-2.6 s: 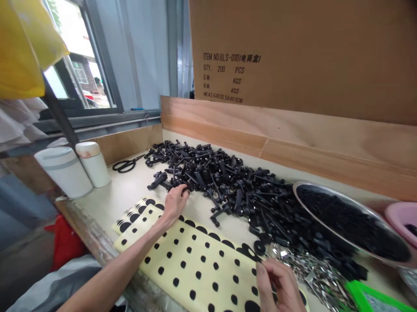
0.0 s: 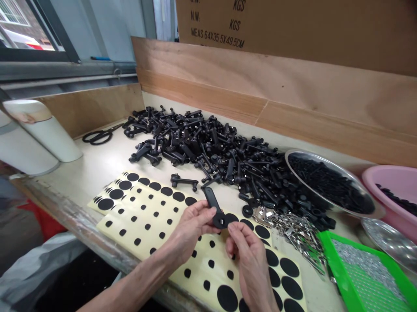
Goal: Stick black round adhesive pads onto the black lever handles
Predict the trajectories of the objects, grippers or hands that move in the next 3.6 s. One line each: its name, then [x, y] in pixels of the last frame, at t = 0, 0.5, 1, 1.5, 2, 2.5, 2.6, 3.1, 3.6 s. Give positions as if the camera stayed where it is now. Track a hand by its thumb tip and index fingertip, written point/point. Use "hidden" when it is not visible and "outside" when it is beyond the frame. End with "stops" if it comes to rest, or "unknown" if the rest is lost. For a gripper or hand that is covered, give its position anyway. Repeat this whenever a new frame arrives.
black lever handle: [215, 208] [215, 208] [214, 207] [215, 205] [218, 208] [215, 213] [212, 214] [201, 239] hidden
black round adhesive pad: [227, 222] [226, 222] [225, 222] [224, 221] [225, 224] [222, 228] [219, 230] [205, 259] hidden
left hand: [218, 206]/[223, 206] [219, 206]/[222, 206] [219, 205]/[222, 205] [222, 215]/[222, 204] [224, 214]/[224, 206] [222, 218]/[227, 220] [219, 222]/[225, 219] [208, 246]/[214, 228] [162, 294]/[179, 278]
right hand: [231, 222]/[228, 236] [231, 222]/[229, 235] [231, 223]/[228, 236] [235, 225]/[227, 231] [240, 227]/[232, 219] [232, 225]/[225, 225] [228, 231]/[222, 228] [215, 247]/[210, 253] [237, 302]/[236, 284]

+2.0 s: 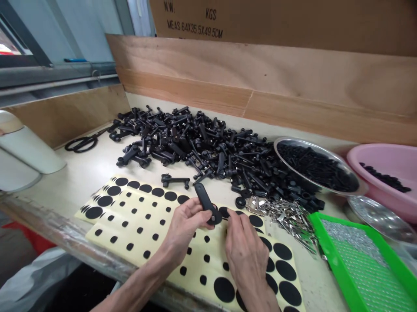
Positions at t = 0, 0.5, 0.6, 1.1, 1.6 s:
black lever handle: [207, 204] [203, 209] [200, 210] [190, 236] hidden
black round adhesive pad: [216, 218] [211, 222] [207, 225] [194, 256] hidden
left hand: [212, 208]/[214, 201] [209, 213]/[215, 214] [206, 217]/[213, 213] [194, 242]/[202, 224] [154, 296]/[170, 277]
right hand: [230, 219]/[223, 212] [220, 219]/[215, 219] [216, 225]/[212, 222] [204, 242]/[200, 249] [232, 292]/[231, 275]

